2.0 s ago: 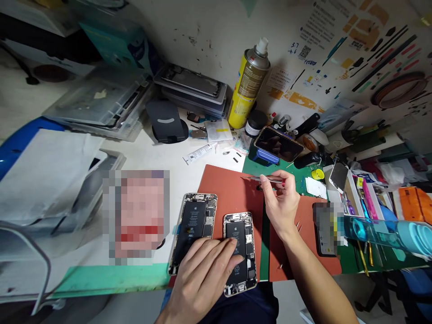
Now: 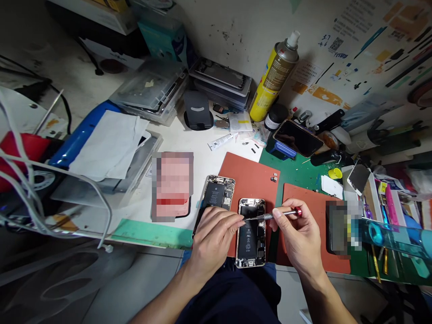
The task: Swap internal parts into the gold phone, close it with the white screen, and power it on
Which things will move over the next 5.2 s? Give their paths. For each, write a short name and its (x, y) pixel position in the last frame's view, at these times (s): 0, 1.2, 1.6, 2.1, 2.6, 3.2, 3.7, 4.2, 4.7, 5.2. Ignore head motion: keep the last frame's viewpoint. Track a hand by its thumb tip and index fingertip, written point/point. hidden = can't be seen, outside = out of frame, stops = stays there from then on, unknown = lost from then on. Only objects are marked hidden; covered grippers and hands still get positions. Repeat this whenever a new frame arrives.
precision screwdriver with red cap: (273, 215) (275, 217) (274, 216) (277, 213) (266, 219) (265, 219) (257, 207) (251, 199) stops
left hand: (238, 220)/(244, 221) (240, 221)/(247, 220) (240, 221)/(247, 219) (254, 236)/(251, 230) (252, 226)/(247, 215) (251, 227)/(247, 216) (250, 227)/(247, 217) (246, 229)/(248, 223) (251, 228)/(248, 214) (251, 226)/(248, 212)
right hand: (276, 211)/(282, 209) (276, 215)/(285, 211) (276, 213)/(284, 210) (271, 218)/(278, 208) (263, 221)/(261, 215) (262, 220)/(259, 213) (255, 209)/(250, 203) (245, 199)/(243, 201) stops

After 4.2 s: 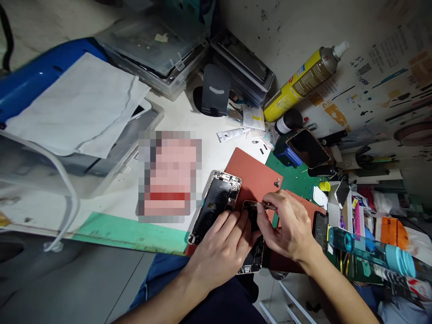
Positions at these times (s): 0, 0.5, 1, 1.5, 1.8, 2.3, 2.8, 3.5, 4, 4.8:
precision screwdriver with red cap: (268, 206) (268, 205) (267, 205) (267, 207) (268, 207) (269, 206) (286, 215) (281, 214) (274, 210) (273, 208)
left hand: (249, 234)/(251, 228) (254, 233)/(252, 218) (254, 232)/(253, 216) (242, 231)/(252, 216) (242, 229)/(252, 216) (243, 229)/(252, 215) (243, 233)/(249, 225) (243, 231)/(250, 223) stops
right hand: (260, 204)/(260, 207) (264, 203)/(262, 207) (263, 203)/(264, 207) (261, 203)/(261, 209) (260, 201)/(262, 210) (262, 200)/(263, 209) (284, 211)/(287, 218) (272, 207)/(277, 215) (266, 207)/(269, 215) (267, 204)/(266, 209)

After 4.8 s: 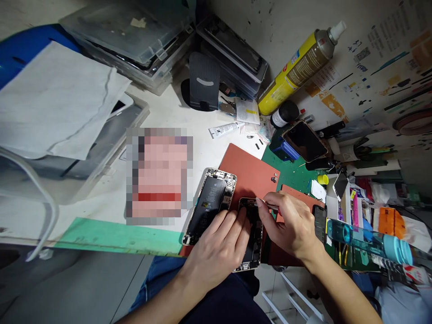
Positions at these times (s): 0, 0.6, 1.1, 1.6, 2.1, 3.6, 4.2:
opened gold phone with black battery: (249, 234) (249, 235) (250, 234) (249, 234) (249, 235) (246, 230) (258, 243)
precision screwdriver with red cap: (269, 205) (269, 205) (272, 210) (267, 209) (267, 208) (307, 236) (307, 236)
left hand: (239, 230)/(248, 219) (240, 230)/(248, 219) (239, 230)/(247, 220) (239, 231)/(247, 222) (238, 230)/(248, 220) (235, 272)/(220, 273) (256, 278)/(227, 244)
right hand: (263, 201)/(262, 206) (264, 200)/(262, 207) (265, 204)/(266, 207) (261, 210)/(259, 212) (259, 204)/(260, 210) (312, 254)/(311, 250) (277, 259)/(259, 241)

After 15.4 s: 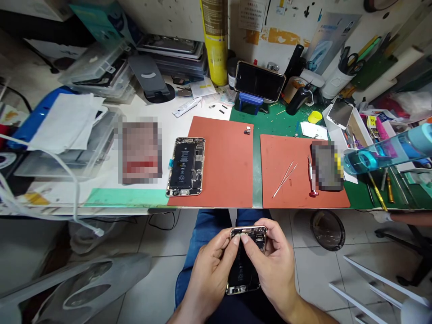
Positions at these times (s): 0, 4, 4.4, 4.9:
opened gold phone with black battery: (245, 260) (227, 171) stops
precision screwdriver with red cap: (311, 177) (311, 177) (311, 177) (316, 169)
metal tweezers: (285, 179) (288, 158) (280, 163) (280, 163)
left hand: (241, 236)/(247, 231) (211, 212)/(231, 210) (222, 197)/(229, 194) (223, 190)/(230, 185)
right hand: (245, 235)/(251, 230) (286, 174)/(282, 181) (308, 177)/(311, 183) (316, 170)/(317, 175)

